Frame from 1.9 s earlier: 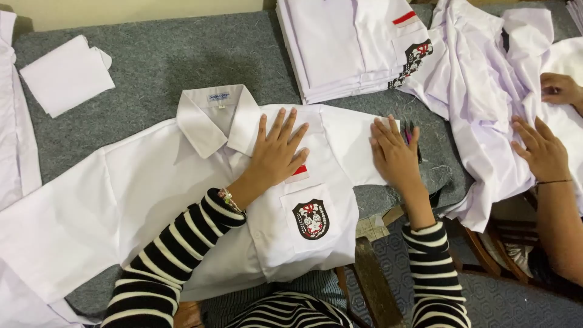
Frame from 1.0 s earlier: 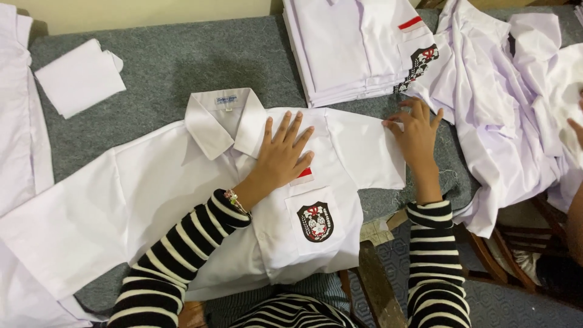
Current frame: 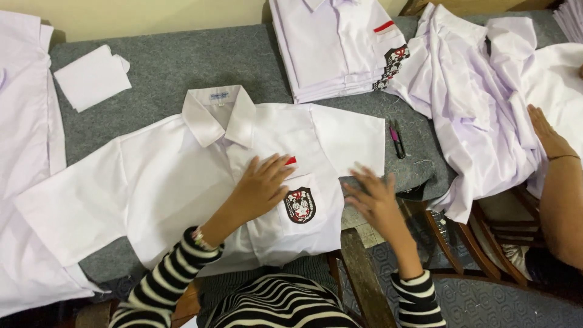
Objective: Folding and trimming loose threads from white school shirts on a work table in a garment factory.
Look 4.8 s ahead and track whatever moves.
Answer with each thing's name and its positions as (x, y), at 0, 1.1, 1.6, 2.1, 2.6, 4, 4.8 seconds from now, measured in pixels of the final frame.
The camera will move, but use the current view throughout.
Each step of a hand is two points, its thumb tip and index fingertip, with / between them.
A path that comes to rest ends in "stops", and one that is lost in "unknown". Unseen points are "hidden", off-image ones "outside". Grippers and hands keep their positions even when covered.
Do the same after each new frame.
white short-sleeved school shirt with badge: (232, 187) (232, 187) (232, 187) (232, 187) (232, 187) (253, 187) (171, 196)
left hand: (286, 187)/(293, 170) (135, 222)/(141, 206) (238, 202)/(242, 183) (236, 203)/(243, 182) (236, 204)/(243, 182) (325, 104)/(331, 93) (75, 138)/(77, 133)
right hand: (347, 201)/(343, 188) (334, 182)/(332, 180) (247, 167)/(247, 166) (256, 144)/(260, 141) (271, 98)/(264, 74) (325, 215)/(344, 205) (238, 253)/(239, 204)

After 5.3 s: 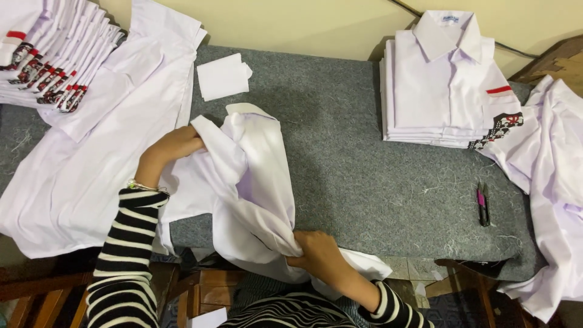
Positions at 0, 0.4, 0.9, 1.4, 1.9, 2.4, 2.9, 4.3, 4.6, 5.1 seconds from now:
white short-sleeved school shirt with badge: (253, 196) (313, 174) (320, 21) (292, 95) (303, 116) (301, 155) (302, 154) (309, 163) (309, 168) (311, 174)
left hand: (210, 144)/(213, 137) (213, 125)/(225, 114) (228, 61)/(234, 43) (208, 93)/(210, 76) (180, 157)/(186, 150) (172, 244)/(180, 241) (170, 219)/(163, 207) (171, 212)/(174, 215) (182, 229)/(176, 228) (176, 177)/(170, 191)
right hand: (291, 260)/(302, 251) (366, 209)/(374, 178) (400, 6)/(392, 16) (345, 109)/(331, 96) (426, 135)/(419, 131) (446, 214)/(431, 196) (456, 209)/(453, 203) (452, 210)/(465, 206) (438, 222)/(451, 220) (442, 200)/(445, 188)

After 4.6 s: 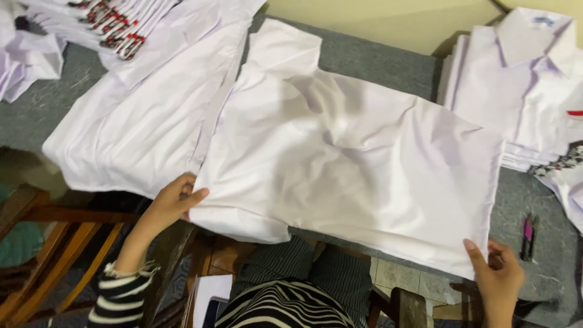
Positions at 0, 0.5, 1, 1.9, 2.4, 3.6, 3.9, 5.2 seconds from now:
white short-sleeved school shirt with badge: (342, 159) (343, 165) (344, 168) (354, 160) (350, 165) (331, 155) (335, 149) (335, 157)
left hand: (207, 192)/(202, 190) (211, 140)/(202, 154) (278, 44)/(249, 45) (288, 14)/(279, 2) (291, 22)/(296, 16) (304, 21)/(287, 1) (294, 11)/(294, 5) (425, 106)/(417, 98)
right hand: (469, 245)/(485, 246) (482, 223)/(488, 210) (481, 150)/(466, 159) (536, 140)/(527, 124) (505, 92)/(506, 91) (445, 77)/(447, 75) (442, 75)/(445, 78) (447, 71)/(447, 64)

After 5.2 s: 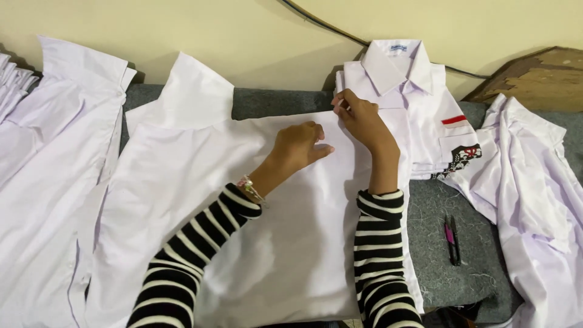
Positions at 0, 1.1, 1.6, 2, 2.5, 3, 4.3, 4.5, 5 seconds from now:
left hand: (328, 148)/(320, 140) (276, 94)/(272, 89) (252, 113)/(242, 116) (205, 100)/(200, 89) (228, 95)/(203, 84) (226, 99)/(212, 83) (150, 108)/(143, 116) (144, 107)/(141, 114) (174, 109)/(173, 103)
right hand: (337, 111)/(335, 104) (340, 115)/(339, 108) (373, 110)/(390, 112) (388, 108)/(403, 108) (390, 106)/(403, 108) (390, 108)/(402, 110) (401, 108)/(410, 125) (410, 106)/(413, 122) (378, 111)/(385, 110)

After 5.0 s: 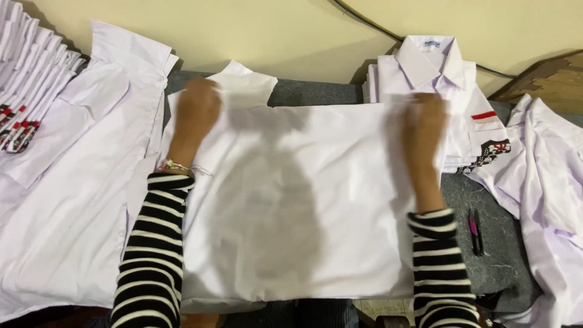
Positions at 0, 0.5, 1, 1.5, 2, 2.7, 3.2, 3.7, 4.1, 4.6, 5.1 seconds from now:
left hand: (215, 93)/(214, 87) (247, 129)/(247, 105) (242, 121)/(244, 103) (241, 122)/(243, 103) (242, 121)/(244, 103) (243, 121)/(244, 103) (252, 124)/(255, 104) (335, 161)/(330, 138) (333, 163)/(331, 142) stops
right hand: (410, 102)/(417, 100) (270, 141)/(271, 122) (327, 138)/(333, 116) (393, 121)/(404, 101) (308, 180)/(303, 167) (418, 183)/(420, 185) (444, 195)/(453, 191) (319, 184)/(320, 165) (363, 169)/(365, 147) (334, 175)/(334, 157) (407, 154)/(424, 136)

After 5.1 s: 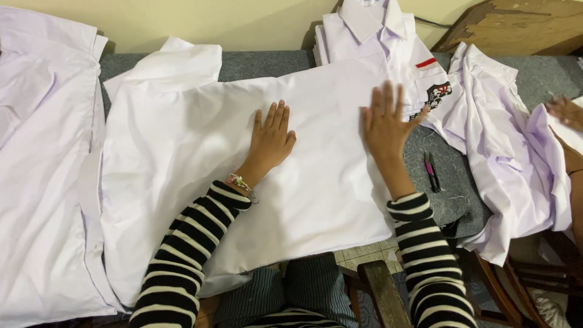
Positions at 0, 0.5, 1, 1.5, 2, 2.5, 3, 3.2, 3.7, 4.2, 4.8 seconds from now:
right hand: (361, 108)/(374, 88) (302, 134)/(301, 117) (310, 133)/(310, 115) (317, 121)/(322, 102) (315, 119)/(318, 108) (335, 110)/(337, 94) (311, 130)/(312, 113) (331, 113)/(336, 94) (346, 99)/(357, 75) (351, 100)/(361, 83) (380, 95)/(390, 78)

